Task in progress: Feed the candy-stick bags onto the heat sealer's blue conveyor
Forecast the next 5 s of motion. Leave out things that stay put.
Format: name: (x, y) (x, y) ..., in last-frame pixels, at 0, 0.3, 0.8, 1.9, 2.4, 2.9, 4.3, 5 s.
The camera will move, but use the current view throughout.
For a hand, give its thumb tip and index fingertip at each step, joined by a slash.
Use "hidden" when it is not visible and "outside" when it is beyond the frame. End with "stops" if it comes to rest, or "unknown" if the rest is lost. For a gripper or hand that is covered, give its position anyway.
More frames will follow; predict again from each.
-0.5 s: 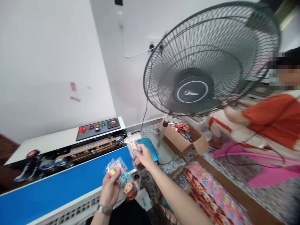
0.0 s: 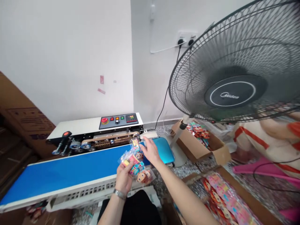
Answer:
yellow and orange candy-stick bag: (136, 147) (116, 155) (116, 155) hidden hidden hidden hidden hidden
pink candy-stick bag: hidden (140, 163) (146, 149) (67, 167) hidden hidden hidden hidden
yellow candy-stick bag: (135, 170) (133, 171) (133, 171) (142, 147) (114, 155) (114, 155) hidden hidden
bunch of candy-stick bags: hidden hidden hidden hidden (185, 208) (189, 208) (190, 203) (134, 172)
left hand: (135, 161)/(133, 156) (134, 161)/(132, 157) (133, 160)/(131, 158) (131, 160)/(131, 156) (134, 162)/(134, 157) (140, 166)/(139, 161) (156, 190)/(154, 164) (135, 167)/(130, 158)
right hand: (141, 146)/(142, 140) (141, 157)/(141, 156) (146, 142)/(145, 141) (142, 143)/(142, 141) (184, 162)/(183, 155) (188, 209)/(194, 207) (179, 191)/(180, 170) (144, 161)/(145, 161)

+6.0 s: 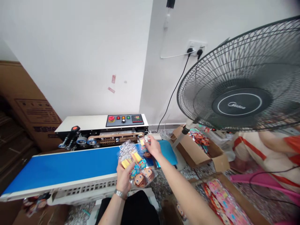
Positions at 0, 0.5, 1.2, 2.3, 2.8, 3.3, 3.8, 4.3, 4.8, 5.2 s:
yellow candy-stick bag: (144, 147) (112, 153) (112, 153) hidden hidden hidden hidden hidden hidden hidden
yellow candy-stick bag: hidden (153, 151) hidden (37, 165) hidden hidden hidden hidden hidden hidden
pink candy-stick bag: hidden hidden hidden hidden (140, 158) (145, 148) (112, 153) (112, 153) (112, 153) hidden
yellow and orange candy-stick bag: hidden hidden hidden hidden hidden hidden (140, 156) (147, 149) (114, 154) (114, 154)
right hand: (146, 142)/(147, 139) (152, 145)/(153, 146) (139, 152)/(140, 153) unknown

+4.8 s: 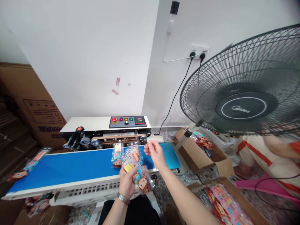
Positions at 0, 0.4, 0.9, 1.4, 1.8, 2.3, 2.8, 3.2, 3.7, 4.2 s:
yellow and orange candy-stick bag: hidden (142, 154) (154, 151) (125, 150) (125, 150) (125, 150) hidden hidden hidden hidden
pink and orange candy-stick bag: hidden hidden hidden (140, 161) (151, 155) (138, 148) (138, 148) (138, 148) (138, 148) hidden
yellow and pink candy-stick bag: hidden hidden hidden hidden hidden hidden hidden (143, 150) (111, 156) (111, 156)
pink and orange candy-stick bag: hidden hidden hidden hidden hidden hidden hidden hidden (151, 153) (138, 149)
right hand: (147, 144)/(145, 144) (147, 146)/(145, 149) (158, 141)/(156, 143) (143, 153)/(141, 154) (155, 144)/(152, 145) (145, 144)/(144, 141) unknown

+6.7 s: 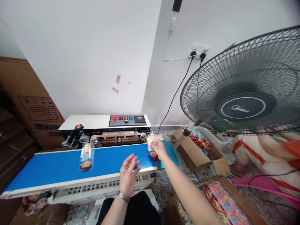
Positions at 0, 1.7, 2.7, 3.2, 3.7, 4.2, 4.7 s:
bunch of candy-stick bags: hidden (188, 211) (189, 203) (176, 197) (142, 170) (133, 163) (134, 165)
yellow candy-stick bag: hidden hidden hidden hidden hidden (145, 168) (154, 151)
left hand: (134, 160)/(133, 155) (146, 167)/(144, 161) (148, 169)/(145, 161) (164, 194)/(159, 167) (143, 169)/(140, 158) (139, 164)/(135, 157) (135, 162)/(131, 157)
right hand: (151, 143)/(152, 142) (193, 210)/(196, 218) (188, 197)/(193, 198) (175, 183)/(174, 168) (147, 162)/(148, 161) (146, 162)/(147, 161) (154, 142)/(154, 141)

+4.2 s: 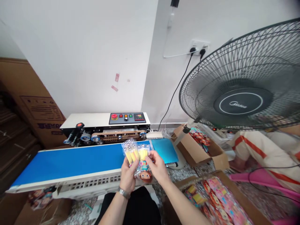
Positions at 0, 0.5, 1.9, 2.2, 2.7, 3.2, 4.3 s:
yellow candy-stick bag: (144, 164) (153, 148) (57, 157) (57, 157) hidden hidden hidden
yellow candy-stick bag: hidden hidden (136, 162) (153, 146) (134, 143) (134, 143) hidden
yellow candy-stick bag: hidden hidden hidden hidden (137, 161) (123, 159) (88, 153)
left hand: (138, 159)/(134, 153) (135, 158)/(130, 153) (133, 156)/(130, 152) stops
right hand: (145, 158)/(146, 157) (153, 139)/(154, 138) (138, 155)/(139, 155) (156, 140)/(156, 141) (140, 150)/(140, 148) unknown

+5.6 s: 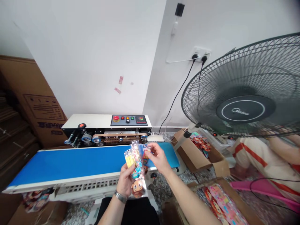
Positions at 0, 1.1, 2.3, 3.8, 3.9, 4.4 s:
pink and orange candy-stick bag: (146, 154) (155, 151) (89, 155) hidden hidden hidden
yellow candy-stick bag: hidden hidden hidden (140, 162) (141, 163) (150, 151)
right hand: (146, 152)/(147, 147) (155, 145)/(156, 143) unknown

